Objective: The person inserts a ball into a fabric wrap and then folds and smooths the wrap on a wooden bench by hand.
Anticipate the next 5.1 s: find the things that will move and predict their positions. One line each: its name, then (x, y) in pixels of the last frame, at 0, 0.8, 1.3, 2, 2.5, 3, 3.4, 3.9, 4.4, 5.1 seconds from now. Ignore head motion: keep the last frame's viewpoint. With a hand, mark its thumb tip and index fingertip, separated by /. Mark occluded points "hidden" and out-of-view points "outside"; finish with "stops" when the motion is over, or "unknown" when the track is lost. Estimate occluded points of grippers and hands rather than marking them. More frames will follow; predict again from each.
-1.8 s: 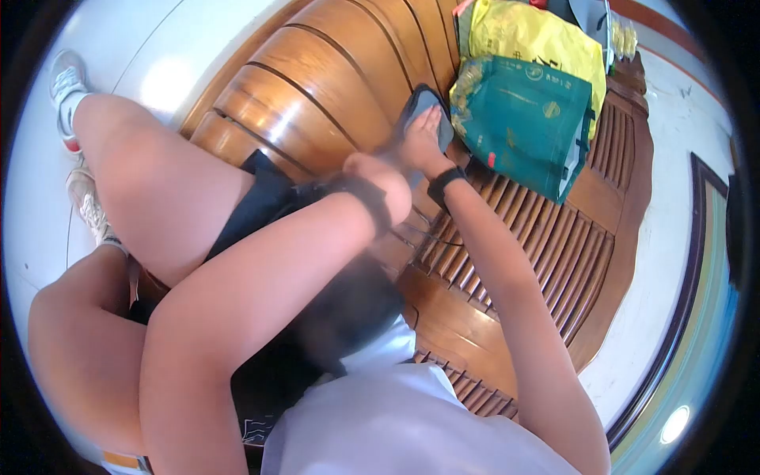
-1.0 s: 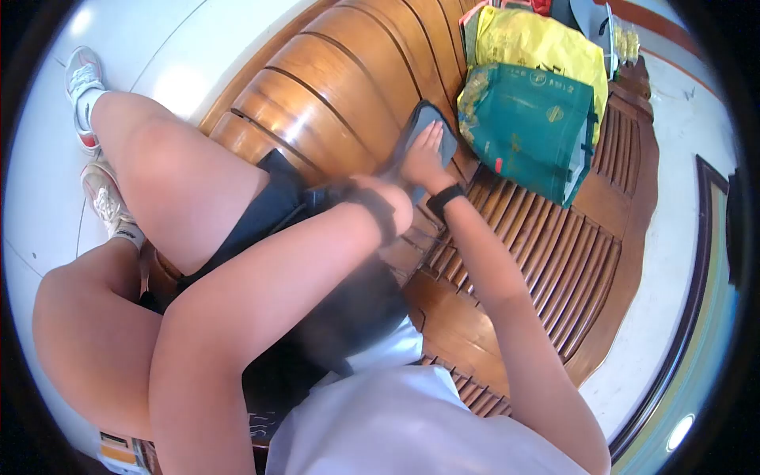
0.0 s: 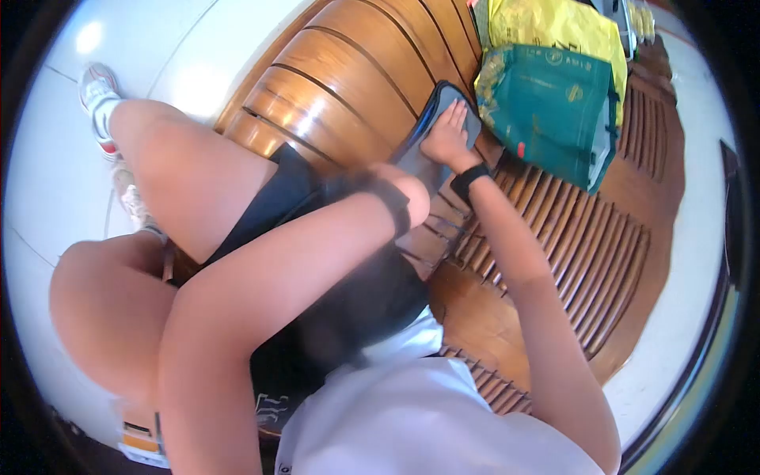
gray and blue cloth: (429, 139) (429, 157) (421, 157) (434, 173) (425, 138) (440, 169) (433, 187) (443, 160) (426, 140) (419, 172)
left hand: (394, 213)/(394, 207) (389, 209)/(393, 200) (395, 209)/(389, 202) (430, 245)/(426, 241) (393, 180)/(389, 176) (410, 218)/(429, 207) (395, 199)/(401, 189) (421, 230)/(425, 227) (402, 214)/(403, 211) (410, 267)/(410, 266)
right hand: (428, 137)/(458, 103) (432, 128)/(463, 98) (418, 149)/(447, 121) (417, 182)/(440, 145) (436, 120)/(458, 88) (441, 158)/(458, 130) (438, 191)/(458, 170) (434, 144)/(452, 111) (422, 121)/(445, 83) (413, 162)/(429, 117)

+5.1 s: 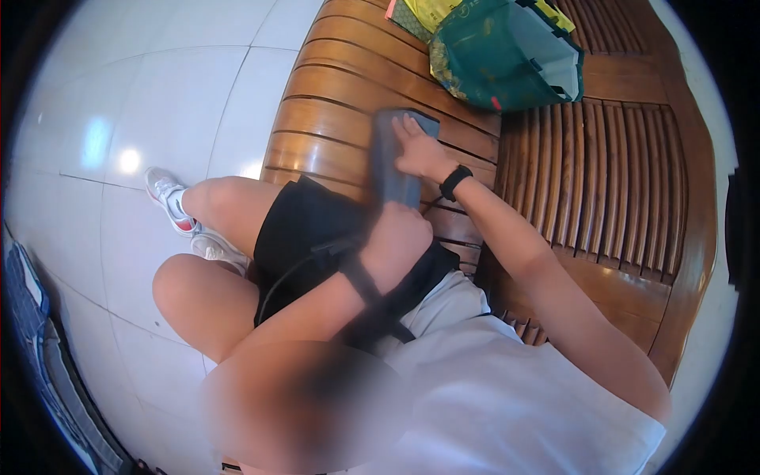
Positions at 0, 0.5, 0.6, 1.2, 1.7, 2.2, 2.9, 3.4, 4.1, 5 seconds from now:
gray and blue cloth: (398, 160) (401, 130) (397, 124) (364, 149) (372, 129) (369, 128) (317, 96) (313, 105) (337, 96) (335, 103)
left hand: (411, 234)/(411, 233) (397, 197)/(394, 198) (394, 191)/(392, 192) (379, 221)/(380, 213) (364, 195)/(363, 192) (354, 195)/(354, 192) (300, 162)/(303, 159) (297, 182)/(297, 184) (353, 174)/(352, 177) (359, 178)/(362, 177)
right hand: (403, 158)/(399, 119) (398, 115)/(402, 80) (397, 112)/(402, 76) (374, 148)/(379, 106) (375, 107)/(381, 77) (376, 113)/(381, 76) (325, 66)/(328, 43) (315, 68)/(331, 55) (317, 59)/(327, 38) (313, 63)/(327, 43)

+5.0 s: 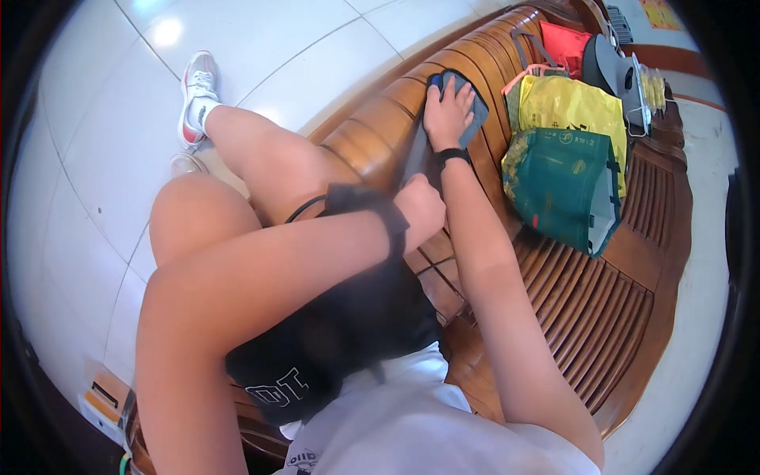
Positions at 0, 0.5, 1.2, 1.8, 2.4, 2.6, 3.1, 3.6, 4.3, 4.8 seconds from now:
gray and blue cloth: (433, 140) (441, 119) (433, 152) (428, 137) (443, 138) (435, 194) (445, 198) (461, 180) (450, 189) (462, 172)
left hand: (416, 223)/(416, 222) (417, 177)/(417, 176) (401, 214)/(401, 209) (395, 191)/(393, 191) (400, 179)/(399, 182) (388, 213)/(385, 212) (397, 218)/(394, 215) (415, 227)/(413, 222) (423, 250)/(418, 247) (430, 204)/(428, 204)
right hand: (434, 88)/(454, 79) (447, 73)/(460, 64) (427, 122)/(447, 112) (444, 89)/(464, 84) (456, 89)/(472, 81) (452, 156)/(471, 145) (463, 154)/(482, 153) (477, 131)/(495, 129) (462, 148)/(482, 141) (479, 123)/(497, 117)

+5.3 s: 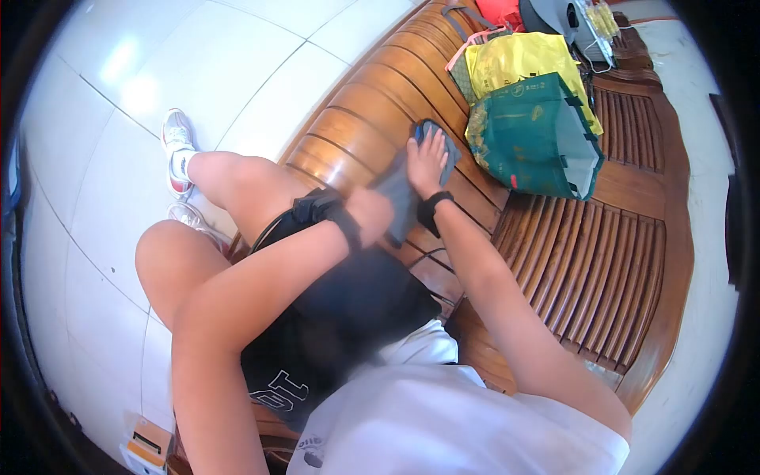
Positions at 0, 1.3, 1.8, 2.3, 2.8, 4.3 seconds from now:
gray and blue cloth: (407, 180) (416, 153) (414, 170) (401, 154) (420, 179) (414, 128)
left hand: (371, 224)/(370, 223) (388, 205)/(388, 205) (389, 218)/(388, 216) (389, 222)/(388, 222) (399, 236)/(399, 234) (391, 178)/(391, 178)

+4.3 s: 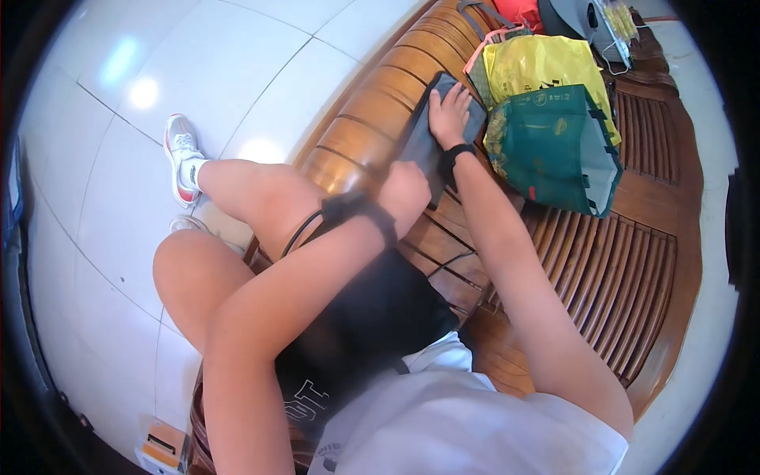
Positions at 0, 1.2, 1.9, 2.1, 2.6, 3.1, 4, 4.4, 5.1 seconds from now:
gray and blue cloth: (432, 139) (411, 124) (402, 132) (389, 157) (389, 164) (397, 119) (339, 184) (370, 154) (363, 163)
left hand: (410, 195)/(409, 194) (398, 185)/(398, 178) (391, 200)/(390, 199) (390, 232)/(391, 224) (390, 245)/(388, 241) (387, 196)/(388, 178) (384, 260)/(384, 252) (376, 220)/(377, 213) (395, 242)/(398, 231)
right hand: (433, 92)/(461, 85) (408, 67)/(429, 52) (390, 80)/(409, 57) (386, 119)/(414, 95) (385, 116)/(412, 95) (385, 64)/(402, 46) (314, 183)/(306, 164) (350, 104)/(350, 95) (348, 140)/(336, 125)

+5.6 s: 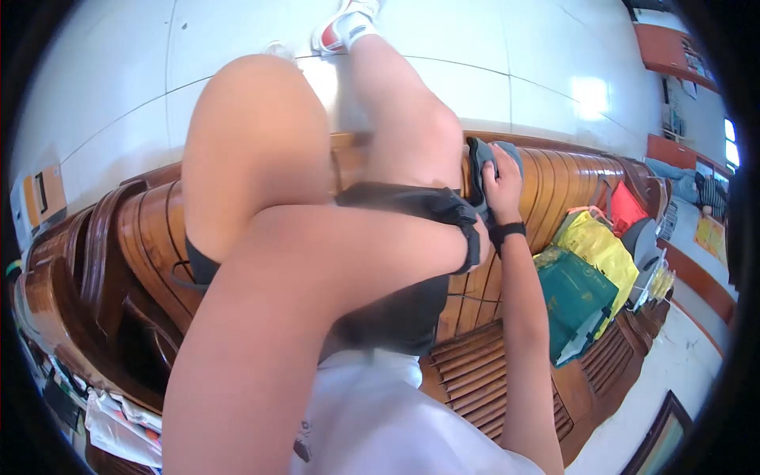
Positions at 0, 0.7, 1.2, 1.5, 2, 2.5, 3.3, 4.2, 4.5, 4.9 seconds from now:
gray and blue cloth: (487, 178) (489, 178) (500, 203) (462, 300) (460, 311) (459, 313) (453, 299) (455, 279) (457, 277) (456, 270)
left hand: (456, 262)/(461, 253) (459, 256)/(462, 251) (465, 247)/(466, 245) (464, 272)/(462, 275) (457, 289)/(452, 289) (447, 294)/(449, 295) (444, 277)/(451, 273) (448, 259)/(447, 257) (448, 263)/(448, 262) (445, 263)/(443, 263)
right hand: (490, 163)/(491, 148) (494, 159)/(497, 150) (500, 201)/(513, 188) (454, 299)/(473, 300) (449, 310)/(466, 310) (449, 315)/(469, 315) (460, 295)/(470, 305) (456, 272)/(468, 285) (459, 270)/(470, 284) (454, 257)/(464, 275)

